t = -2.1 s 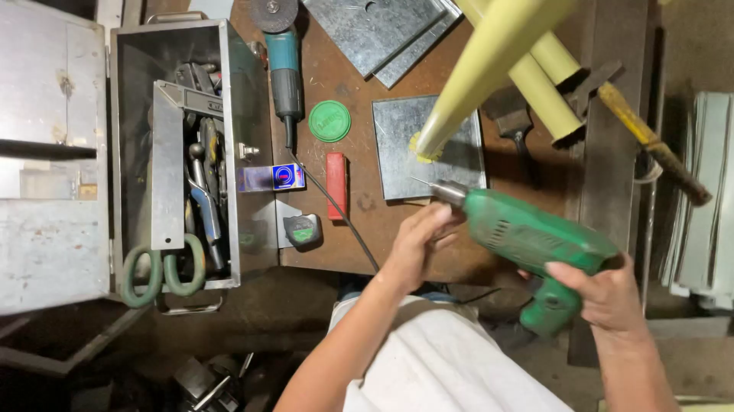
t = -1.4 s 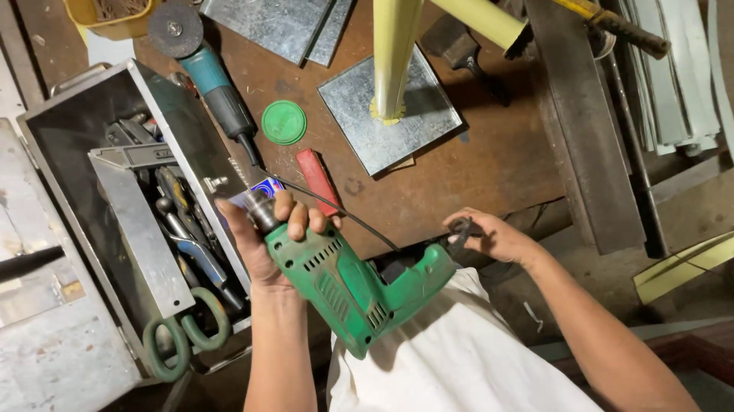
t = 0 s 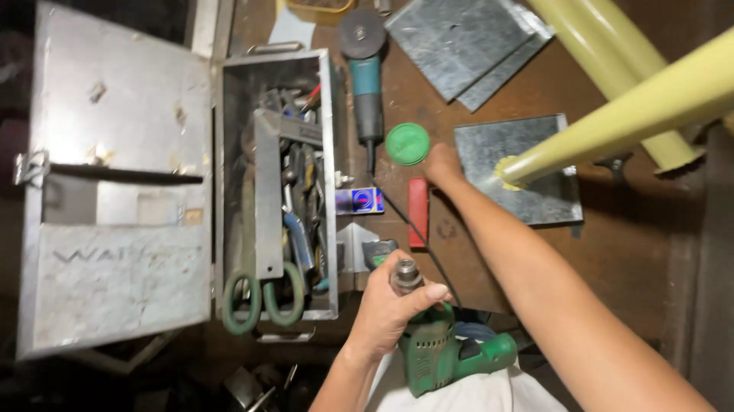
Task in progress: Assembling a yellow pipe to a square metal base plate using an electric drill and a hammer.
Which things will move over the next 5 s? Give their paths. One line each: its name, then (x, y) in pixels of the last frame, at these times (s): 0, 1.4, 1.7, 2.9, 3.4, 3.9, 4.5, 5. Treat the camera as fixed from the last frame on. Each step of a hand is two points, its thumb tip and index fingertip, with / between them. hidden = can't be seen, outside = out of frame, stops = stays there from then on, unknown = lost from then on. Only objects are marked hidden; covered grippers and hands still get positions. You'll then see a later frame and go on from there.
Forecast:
green electric drill: (434, 349) (498, 375) (500, 375) (498, 337) (517, 345) (524, 360) (521, 359) (506, 349)
thin drill bit: hidden (525, 278) (529, 278) hidden (479, 223) (487, 232) (484, 237) (468, 232)
left hand: (441, 287)/(421, 278) (478, 297)/(515, 304) (483, 304)/(513, 307) (444, 224)/(491, 240) (522, 237)/(507, 233) (531, 255)/(514, 247) (534, 263)/(508, 236) (519, 269)/(511, 273)
right hand: (430, 160)/(435, 159) (540, 266)/(542, 253) (540, 274)/(538, 259) (524, 400)/(542, 330) (570, 385)/(559, 333) (577, 388)/(566, 364) (574, 385)/(567, 351) (574, 385)/(558, 353)

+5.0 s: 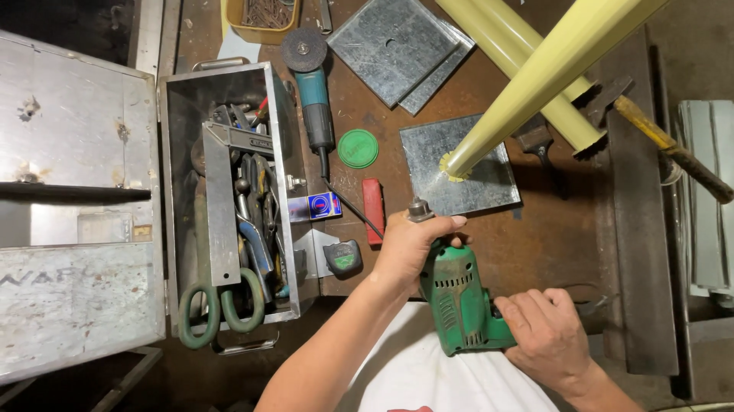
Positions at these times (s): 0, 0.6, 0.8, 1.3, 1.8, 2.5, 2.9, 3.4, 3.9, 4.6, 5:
green electric drill: (456, 298) (391, 268) (377, 267) (379, 262) (427, 287) stops
thin drill bit: (415, 192) (321, 165) (296, 160) (296, 167) (409, 184) (396, 183) (395, 185) (392, 190) (390, 193) (395, 196) (394, 199)
metal chuck key: hidden hidden hidden hidden (505, 217) (441, 215) (439, 224) (417, 222) stops
left hand: (459, 220)/(453, 225) (362, 190)/(366, 203) (341, 185)/(340, 201) (345, 187)/(340, 196) (444, 220)/(442, 221) (429, 220)/(432, 223) (390, 204)/(421, 219) (383, 211)/(428, 221) (399, 206)/(420, 216) (385, 209)/(425, 223) (402, 208)/(422, 216)
right hand: (519, 328)/(502, 300) (583, 264)/(588, 248) (498, 314)/(504, 313) (495, 309)/(491, 320) (511, 227)/(508, 220) (457, 232)/(449, 211) (447, 202)/(439, 208) (419, 198)/(422, 212) (422, 197)/(424, 211) (413, 199)/(421, 210) (417, 200)/(415, 206)

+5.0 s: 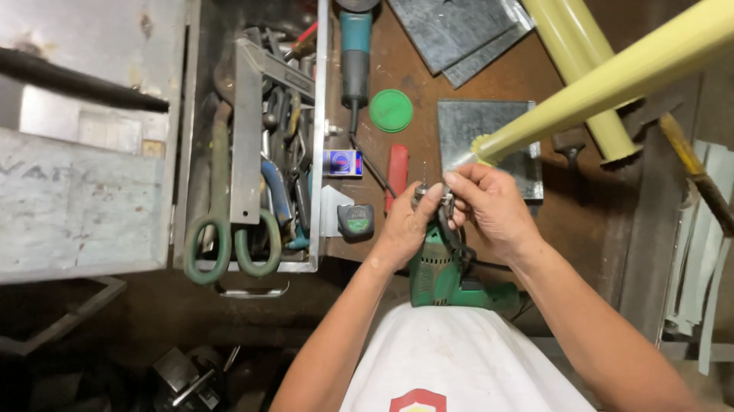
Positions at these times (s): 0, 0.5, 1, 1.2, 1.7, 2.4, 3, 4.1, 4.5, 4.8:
green electric drill: (436, 270) (445, 298) (450, 302) (457, 299) (455, 289) (458, 296) (457, 302) (468, 297) (461, 295) (459, 293)
thin drill bit: (424, 172) (438, 172) (453, 172) (460, 172) (447, 171) (451, 174) stops
metal chuck key: (447, 200) (461, 202) (475, 212) (482, 214) (471, 208) (467, 205) (472, 214) (500, 225) (483, 213) (478, 211)
left hand: (434, 183)/(447, 195) (446, 179)/(484, 205) (459, 190)/(486, 213) (459, 196)/(463, 206) (423, 185)/(453, 203) (439, 185)/(457, 202) (461, 193)/(465, 209) (471, 201)/(459, 205) (438, 191)/(469, 208) (439, 191)/(460, 212)
right hand: (450, 177)/(445, 184) (461, 233)/(473, 188) (467, 235)/(498, 210) (477, 212)/(491, 220) (487, 207)/(490, 217) (477, 210)/(485, 207) (470, 249)/(485, 210) (493, 236)/(531, 227) (494, 209)/(500, 222) (488, 204)/(490, 218)

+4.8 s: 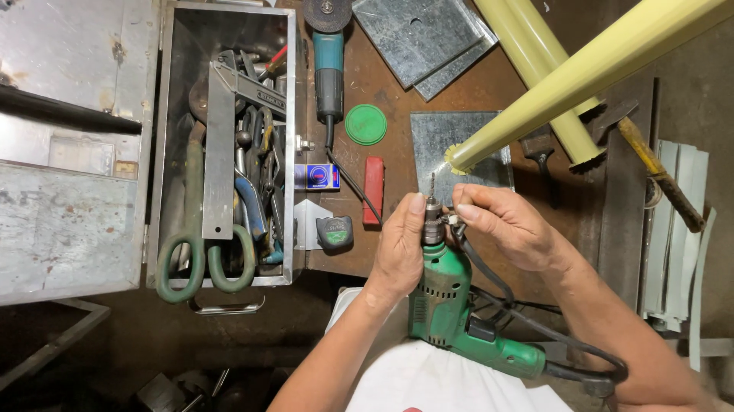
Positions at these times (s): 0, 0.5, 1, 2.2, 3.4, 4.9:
green electric drill: (442, 298) (443, 303) (433, 308) (433, 306) (460, 308) (441, 307)
thin drill bit: (432, 184) (431, 183) (433, 187) hidden (468, 193) (446, 186)
metal chuck key: (454, 217) (453, 218) (447, 226) (439, 222) (480, 229) (467, 224)
yellow-handled hammer: (650, 162) (650, 162) (650, 162) (655, 181) (568, 209) (507, 257)
left hand: (416, 201)/(439, 219) (435, 201)/(437, 210) (437, 201)/(444, 216) (432, 204)/(427, 219) (478, 208)/(467, 222) (438, 196)/(452, 213)
right hand: (462, 211)/(466, 224) (453, 234)/(463, 219) (441, 247)/(461, 213) (604, 150)/(596, 150) (540, 200)/(546, 212) (461, 241)/(460, 218)

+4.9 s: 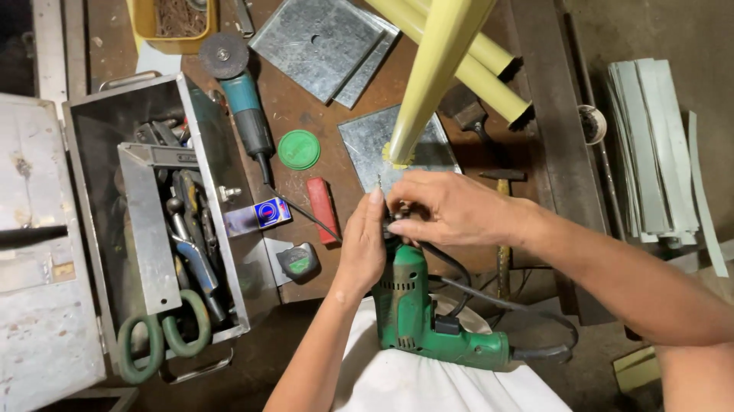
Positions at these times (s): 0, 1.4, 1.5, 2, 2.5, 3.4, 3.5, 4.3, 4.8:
green electric drill: (405, 300) (471, 191) (478, 172) (463, 145) (441, 152) (437, 157) (438, 155) (434, 160) (442, 166)
long tapered yellow pipe: (438, 63) (438, 63) (438, 31) (397, 65) (432, 48) (422, 56) (426, 54) (429, 60) (426, 61)
square metal base plate: (399, 153) (399, 153) (395, 144) (387, 149) (379, 152) (364, 153) stops
left hand: (372, 195)/(396, 205) (405, 164)/(366, 163) (418, 139)/(373, 106) (395, 159)/(387, 135) (403, 163)/(398, 123) (403, 162)/(399, 127) (403, 162)/(397, 129) stops
right hand: (398, 233)/(394, 210) (485, 224)/(477, 176) (486, 200)/(492, 155) (475, 166)/(483, 132) (448, 171)/(454, 142) (444, 170)/(447, 139) (443, 171)/(441, 142) (439, 173)/(431, 137) (453, 184)/(442, 153)

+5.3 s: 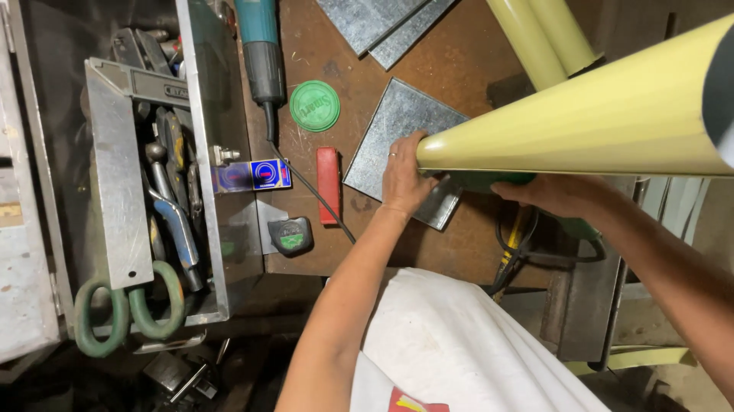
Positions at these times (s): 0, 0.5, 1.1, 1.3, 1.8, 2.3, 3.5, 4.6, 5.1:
green electric drill: (487, 181) (484, 177) (477, 185) (475, 188) (469, 195) (528, 195) (467, 239) (475, 228) (474, 224)
long tapered yellow pipe: (585, 120) (570, 111) (586, 164) (584, 170) (578, 160) (573, 125) (574, 135) stops
left hand: (441, 176)/(429, 134) (422, 164)/(425, 135) (424, 168)/(426, 145) (422, 170)/(426, 144) (424, 173)/(428, 147) (421, 167)/(422, 129) (433, 191)/(452, 195) (432, 195)/(444, 198) (430, 193)/(446, 193)
right hand: (496, 192)/(509, 177) (489, 196)/(497, 157) (502, 195)/(492, 168) (505, 194)/(496, 168) (495, 211)/(487, 183) (528, 218)/(553, 162) (468, 276)/(484, 225) (473, 254)/(491, 214) (472, 250)/(488, 207)

